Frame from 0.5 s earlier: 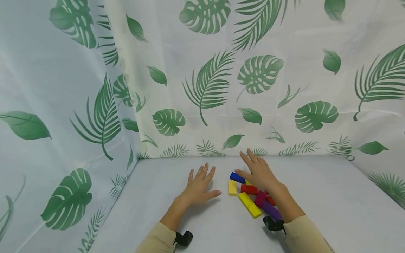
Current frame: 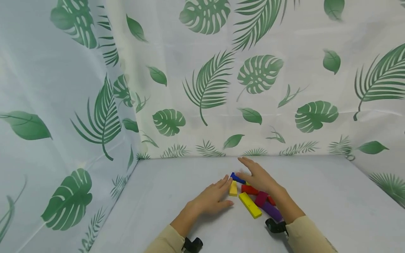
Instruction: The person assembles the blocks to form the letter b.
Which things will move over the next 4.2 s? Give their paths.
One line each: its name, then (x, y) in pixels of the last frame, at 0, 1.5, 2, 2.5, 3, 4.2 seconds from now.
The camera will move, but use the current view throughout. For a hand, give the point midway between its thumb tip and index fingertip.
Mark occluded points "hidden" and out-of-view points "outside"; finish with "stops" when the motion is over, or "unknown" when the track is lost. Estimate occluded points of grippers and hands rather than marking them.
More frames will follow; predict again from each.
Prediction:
short pale yellow block: (234, 188) (230, 190) (227, 190) (215, 189) (204, 190) (203, 191)
blue block: (238, 179) (236, 177) (236, 177) (235, 179) (233, 179) (221, 178)
left hand: (240, 189) (238, 193) (234, 196) (221, 192) (211, 192) (210, 191)
right hand: (244, 166) (240, 182) (242, 180) (243, 180) (241, 180) (228, 179)

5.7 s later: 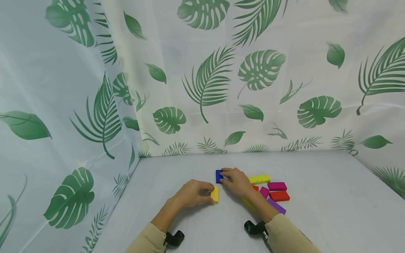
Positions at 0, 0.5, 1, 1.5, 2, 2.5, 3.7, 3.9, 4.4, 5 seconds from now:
blue block: (219, 176) (219, 177) (217, 180) (216, 183) stops
right hand: (226, 176) (226, 176) (224, 180) (223, 182) (222, 185) (223, 184) (239, 179) (244, 183) (248, 188) (250, 196)

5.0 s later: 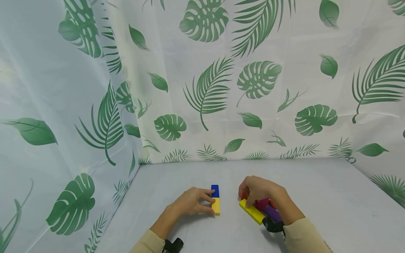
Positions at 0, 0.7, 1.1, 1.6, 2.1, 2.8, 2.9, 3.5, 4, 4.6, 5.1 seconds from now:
long yellow block: (252, 212) (253, 212) (251, 211) (245, 208) (243, 207) (238, 202) (237, 201) (230, 188) (226, 184) (225, 180) (221, 177)
right hand: (249, 203) (249, 203) (247, 202) (242, 199) (246, 205) (243, 201) (241, 200) (234, 189) (233, 185) (231, 179) (227, 177)

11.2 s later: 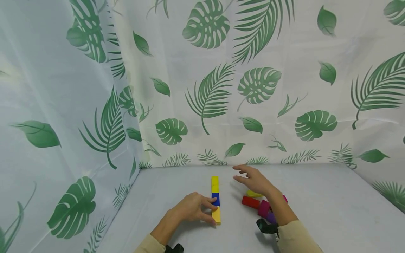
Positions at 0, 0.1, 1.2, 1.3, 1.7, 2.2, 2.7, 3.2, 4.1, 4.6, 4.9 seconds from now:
long yellow block: (255, 193) (255, 193) (255, 193) (255, 193) (254, 192) (253, 192) (252, 191) (249, 189) (243, 187) (240, 188) (237, 185)
right hand: (239, 172) (240, 173) (255, 187) (257, 189) (259, 193) (258, 190) (257, 189) (253, 187) (247, 186) (245, 189) (242, 187)

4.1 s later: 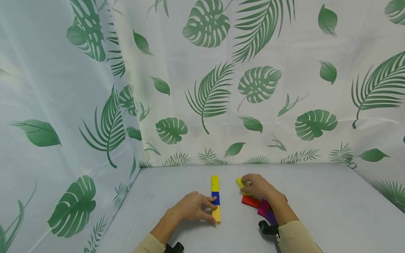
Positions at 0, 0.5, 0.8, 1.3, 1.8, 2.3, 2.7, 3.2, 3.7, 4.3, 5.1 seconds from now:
long yellow block: (243, 186) (240, 187) (238, 184) (231, 180) (227, 176) (224, 172) (223, 171) (221, 170) (221, 170) (219, 170) (215, 169)
right hand: (247, 185) (245, 188) (242, 186) (237, 183) (233, 178) (231, 175) (229, 175) (228, 174) (228, 173) (226, 173) (223, 172)

